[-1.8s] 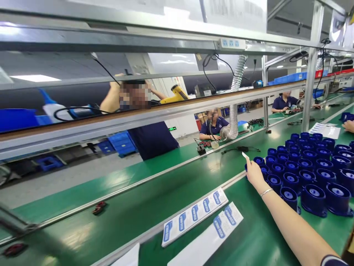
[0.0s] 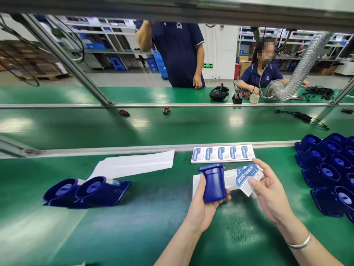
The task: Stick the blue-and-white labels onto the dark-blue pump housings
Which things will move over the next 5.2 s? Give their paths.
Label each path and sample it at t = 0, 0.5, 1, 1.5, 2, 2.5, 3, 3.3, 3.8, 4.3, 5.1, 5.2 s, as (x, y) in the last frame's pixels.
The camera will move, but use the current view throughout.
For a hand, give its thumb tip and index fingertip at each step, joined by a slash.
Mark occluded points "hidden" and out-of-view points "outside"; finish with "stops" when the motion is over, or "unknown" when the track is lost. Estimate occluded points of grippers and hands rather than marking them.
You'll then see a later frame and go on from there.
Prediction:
dark-blue pump housing: (213, 183) (222, 185) (226, 185) (228, 186) (227, 185) (227, 185) (227, 185) (227, 185) stops
blue-and-white label: (249, 178) (249, 187) (246, 188) (243, 188) (243, 189) (243, 189) (243, 189) (243, 189) (243, 189) (240, 191) (237, 191) (237, 190)
left hand: (205, 173)/(222, 176) (217, 178)/(222, 172) (229, 185)/(228, 170) (229, 186)/(229, 173) (229, 185)/(229, 174) (228, 185)/(229, 174) (236, 190)/(230, 176) (236, 190)/(229, 175) (234, 189)/(229, 174) (233, 188)/(229, 176) (226, 184)/(225, 173) (226, 185)/(226, 174)
right hand: (251, 179)/(252, 165) (247, 185)/(252, 182) (241, 190)/(248, 183) (239, 189)/(245, 184) (238, 189)/(244, 185) (238, 189)/(245, 186) (238, 189)/(244, 186) (238, 188)/(244, 185) (237, 188)/(243, 185) (239, 186)/(242, 185) (245, 183)/(253, 195) (247, 182)/(255, 197)

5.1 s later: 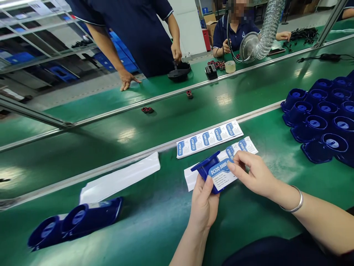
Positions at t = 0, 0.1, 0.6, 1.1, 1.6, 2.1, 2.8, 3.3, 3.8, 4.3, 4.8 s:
dark-blue pump housing: (212, 174) (212, 174) (214, 178) (217, 176) (228, 178) (229, 177) (228, 173) (228, 178) (227, 176) (224, 183) (225, 179)
blue-and-white label: (223, 174) (223, 174) (220, 181) (219, 180) (226, 181) (227, 180) (225, 175) (225, 180) (226, 178) (223, 188) (223, 183)
left hand: (209, 172)/(210, 160) (210, 173)/(211, 160) (207, 179)/(212, 165) (207, 175)/(219, 168) (217, 170)/(233, 170) (229, 180)/(229, 164) (217, 171)/(225, 160) (226, 173)/(226, 163) (238, 184)/(223, 162) (221, 172)/(224, 166) (235, 180)/(229, 165)
right hand: (228, 165)/(239, 173) (229, 164)/(241, 175) (228, 167)/(241, 179) (234, 157)/(232, 153) (234, 158)/(225, 151) (230, 158)/(231, 142) (231, 155)/(229, 145) (229, 159)/(225, 150) (231, 158)/(222, 153) (229, 174)/(217, 165) (229, 170)/(223, 151)

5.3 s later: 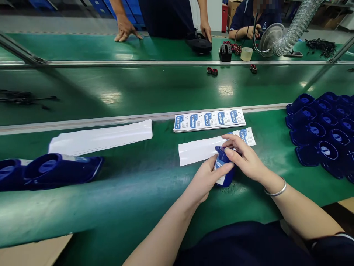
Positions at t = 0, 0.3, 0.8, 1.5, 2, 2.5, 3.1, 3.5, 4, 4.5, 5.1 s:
dark-blue pump housing: (224, 166) (228, 162) (227, 165) (226, 168) (230, 164) (207, 148) (94, 165) (80, 167) stops
blue-and-white label: (220, 171) (223, 166) (223, 168) (223, 171) (227, 166) (202, 149) hidden hidden hidden hidden hidden
dark-blue pump housing: (309, 134) (309, 134) (309, 134) (309, 134) (309, 134) (309, 134) (309, 134) (309, 134) (309, 134) (328, 117) (200, 149)
blue-and-white label: (232, 140) (232, 140) (232, 140) (232, 140) (232, 140) (232, 140) (232, 140) (230, 142) (321, 79) outside (242, 144)
left hand: (232, 159)/(232, 153) (221, 152)/(228, 153) (226, 158)/(231, 150) (229, 158)/(229, 150) (239, 179)/(233, 153) (211, 155)/(190, 139) (107, 157)/(73, 158) (206, 155)/(195, 135) (222, 157)/(213, 139) (229, 159)/(219, 139) (197, 141)/(206, 141)
right hand: (225, 151)/(222, 138) (235, 139)/(227, 135) (229, 143)/(229, 134) (225, 149)/(225, 136) (231, 139)/(231, 128) (236, 141)/(231, 133) (238, 134)/(239, 125) (232, 138)/(229, 134) (290, 111)/(311, 95) (301, 116)/outside (242, 146)/(249, 139)

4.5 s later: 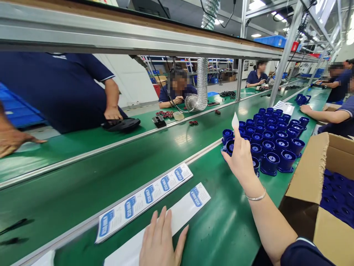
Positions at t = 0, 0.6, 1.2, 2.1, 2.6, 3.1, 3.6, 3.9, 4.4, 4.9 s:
dark-blue pump housing: (232, 149) (142, 247) (152, 247) (159, 239) (160, 239) (161, 238) (160, 239) (162, 239) (163, 238) (159, 242)
blue-and-white label: (235, 122) (175, 214) (175, 227) (176, 229) (176, 229) (176, 229) (176, 230) stops
left hand: (187, 228)/(173, 209) (132, 242)/(148, 230) (148, 245)/(156, 226) (151, 240)/(155, 220) (153, 239)/(157, 220) (152, 239)/(158, 222) (156, 239)/(157, 221) (152, 240)/(154, 222) (152, 240)/(154, 223) (159, 237)/(155, 226)
right hand: (223, 152)/(234, 129) (172, 218)/(179, 206) (165, 232)/(175, 221) (162, 242)/(176, 227) (161, 243)/(176, 226) (160, 242)/(175, 228) (162, 242)/(174, 228) (161, 242)/(174, 228) (161, 241)/(175, 227) (159, 241)/(171, 231)

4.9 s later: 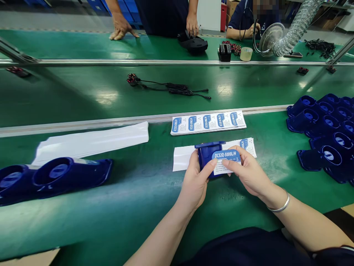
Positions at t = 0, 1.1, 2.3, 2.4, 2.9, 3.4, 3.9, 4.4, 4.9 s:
dark-blue pump housing: (211, 159) (212, 164) (228, 172) (229, 171) (232, 172) (230, 171) (230, 168) (226, 169) (225, 165)
blue-and-white label: (226, 161) (221, 168) (224, 176) (225, 175) (227, 175) (226, 174) (226, 170) (221, 171) (222, 168)
left hand: (217, 157)/(209, 146) (207, 164)/(211, 153) (218, 161)/(239, 169) (219, 160)/(240, 169) (220, 160)/(239, 170) (231, 174)/(233, 161) (240, 186)/(232, 161) (220, 156)/(228, 156) (239, 177)/(227, 156)
right hand: (221, 161)/(226, 159) (234, 157)/(244, 172) (240, 147)/(224, 143) (239, 147)/(225, 141) (243, 149)/(227, 142) (233, 151)/(233, 133) (230, 149)/(232, 133) (229, 152)/(229, 137) (233, 150)/(231, 136)

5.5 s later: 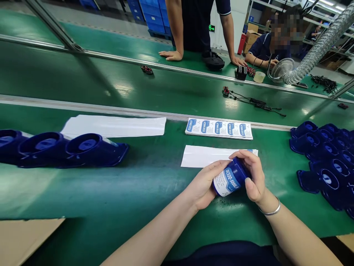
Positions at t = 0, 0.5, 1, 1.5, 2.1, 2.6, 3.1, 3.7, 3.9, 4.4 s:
dark-blue pump housing: (230, 177) (231, 171) (228, 173) (230, 170) (231, 171) (240, 170) (241, 167) (211, 157) (151, 153) (130, 151)
blue-and-white label: (226, 181) (226, 173) (225, 177) (224, 171) (227, 173) (237, 172) (239, 168) (220, 154) hidden hidden
left hand: (230, 161)/(233, 163) (241, 176)/(234, 160) (230, 160)/(232, 161) (239, 171)/(234, 160) (242, 175)/(237, 164) (243, 191)/(240, 159) (244, 180)/(238, 157) (214, 161)/(200, 142) (160, 150)/(145, 142) (151, 144)/(129, 130)
right hand: (245, 181)/(239, 154) (246, 169)/(238, 151) (242, 173)/(239, 150) (243, 166)/(237, 147) (236, 160)/(233, 148) (247, 150)/(244, 141) (248, 147)/(244, 142) (250, 147)/(241, 144) (246, 150)/(239, 147) (250, 151)/(249, 145)

